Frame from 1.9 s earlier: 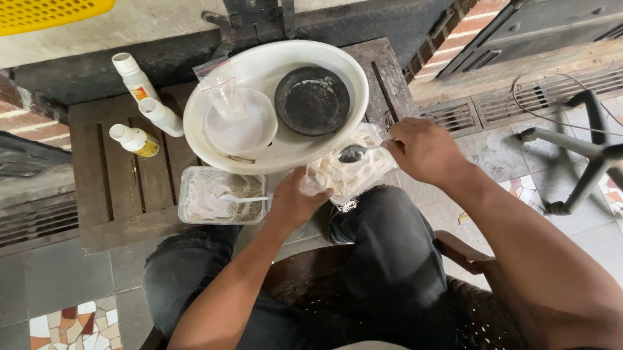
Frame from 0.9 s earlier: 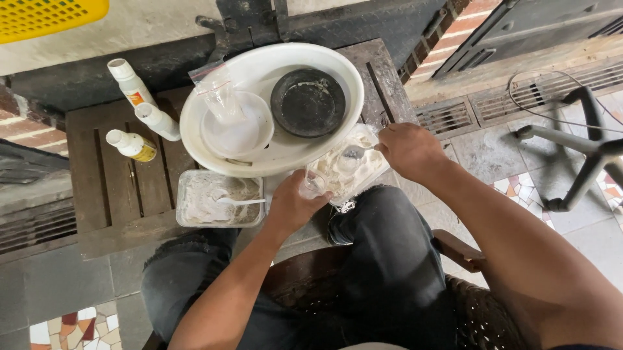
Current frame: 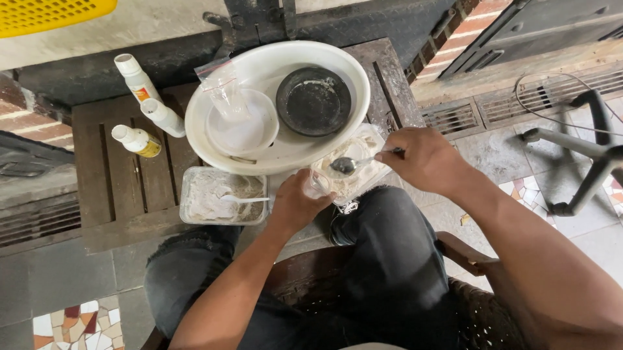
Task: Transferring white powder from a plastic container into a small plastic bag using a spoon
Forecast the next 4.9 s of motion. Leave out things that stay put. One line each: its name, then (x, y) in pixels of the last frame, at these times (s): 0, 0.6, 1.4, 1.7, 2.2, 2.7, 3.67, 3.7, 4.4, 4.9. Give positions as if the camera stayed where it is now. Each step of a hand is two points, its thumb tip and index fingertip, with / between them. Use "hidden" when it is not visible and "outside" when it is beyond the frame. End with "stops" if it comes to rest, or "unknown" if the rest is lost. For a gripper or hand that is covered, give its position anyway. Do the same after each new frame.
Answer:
metal spoon: (362, 160) (334, 172) (372, 153) (374, 149) (374, 151) (381, 146) (350, 159) (353, 155) (383, 134) (379, 142)
right hand: (380, 156)/(389, 157) (356, 167)/(362, 176) (385, 147)/(394, 150) (390, 143)/(398, 144) (389, 146)/(397, 152) (401, 146)/(409, 145) (373, 153)/(380, 163) (378, 148)/(385, 157) (401, 131)/(405, 137) (390, 140)/(395, 147)

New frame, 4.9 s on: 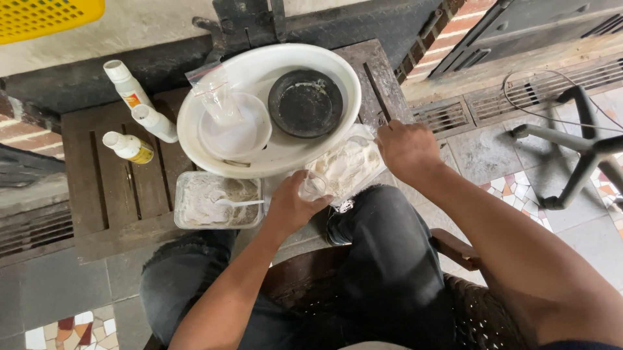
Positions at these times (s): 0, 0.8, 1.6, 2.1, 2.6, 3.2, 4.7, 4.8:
metal spoon: (372, 141) (372, 142) (357, 162) (330, 181) (364, 153) (368, 145) (338, 175) (332, 182)
right hand: (383, 139)/(388, 146) (387, 143)/(394, 146) (374, 163)/(379, 160) (347, 172)/(360, 185) (380, 145)/(389, 151) (384, 140)/(393, 145) (358, 169)/(365, 175) (348, 171)/(362, 184)

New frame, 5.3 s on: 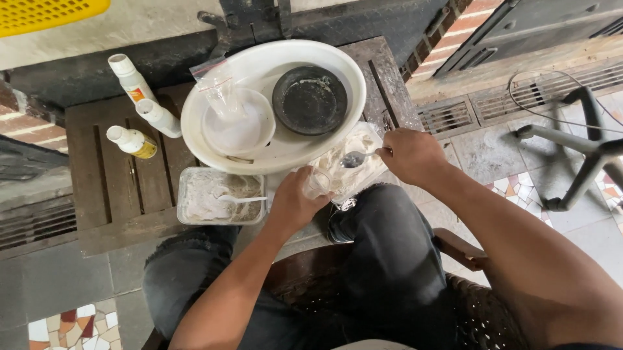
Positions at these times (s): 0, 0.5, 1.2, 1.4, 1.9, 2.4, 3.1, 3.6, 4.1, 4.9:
metal spoon: (367, 155) (376, 140) (379, 141) (378, 142) (377, 147) (384, 145) (337, 178) (364, 157) (378, 139) (380, 145)
right hand: (383, 153)/(394, 155) (395, 136)/(403, 141) (397, 134)/(404, 141) (394, 138)/(400, 143) (393, 144)/(399, 148) (403, 142)/(410, 140) (354, 169)/(364, 182) (381, 151)/(387, 155) (395, 138)/(402, 142) (394, 144)/(400, 145)

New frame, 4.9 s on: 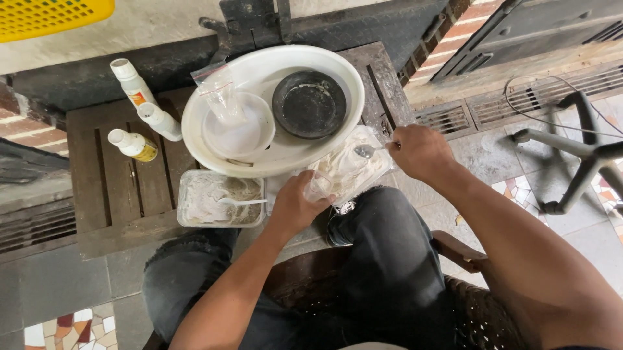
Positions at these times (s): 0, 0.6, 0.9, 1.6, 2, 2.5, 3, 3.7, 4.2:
metal spoon: (379, 148) (377, 152) (353, 172) (358, 148) (366, 142) (377, 134) (380, 139) (381, 145) (387, 141)
right hand: (393, 147)/(398, 148) (395, 152)/(401, 152) (369, 167)/(373, 167) (370, 146)/(372, 149) (375, 140)/(375, 142) (390, 134)/(395, 140) (395, 136)/(399, 142) (395, 140)/(404, 152) (400, 137)/(404, 140)

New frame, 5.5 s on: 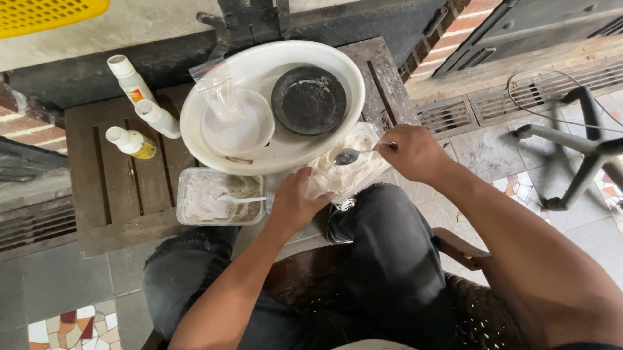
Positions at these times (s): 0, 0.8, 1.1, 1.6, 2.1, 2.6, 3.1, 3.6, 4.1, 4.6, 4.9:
metal spoon: (364, 153) (373, 147) (374, 145) (375, 147) (384, 143) (345, 175) (377, 140) (375, 149) (357, 146) hidden hidden
right hand: (381, 144)/(384, 148) (387, 142)/(392, 145) (389, 141)/(392, 145) (388, 145)/(391, 145) (399, 138)/(403, 138) (361, 169)/(362, 180) (394, 135)/(397, 138) (392, 152)/(394, 152) (372, 148)/(374, 157) (350, 167)/(359, 170) (351, 167)/(359, 169)

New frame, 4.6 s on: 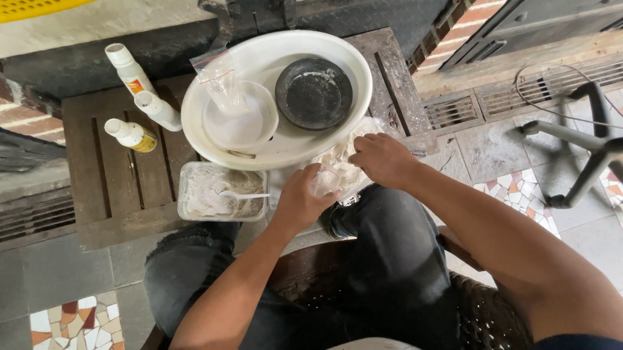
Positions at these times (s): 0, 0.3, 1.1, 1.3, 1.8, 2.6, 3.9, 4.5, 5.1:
metal spoon: hidden hidden hidden hidden (389, 148) (378, 141) (380, 134) stops
right hand: (355, 162)/(363, 165) (355, 161)/(364, 164) (362, 145)/(367, 150) (371, 141)/(376, 148) (438, 116)/(436, 112) (387, 140)/(387, 136) (385, 130)/(387, 129) (392, 130)/(391, 134) (394, 123)/(391, 134)

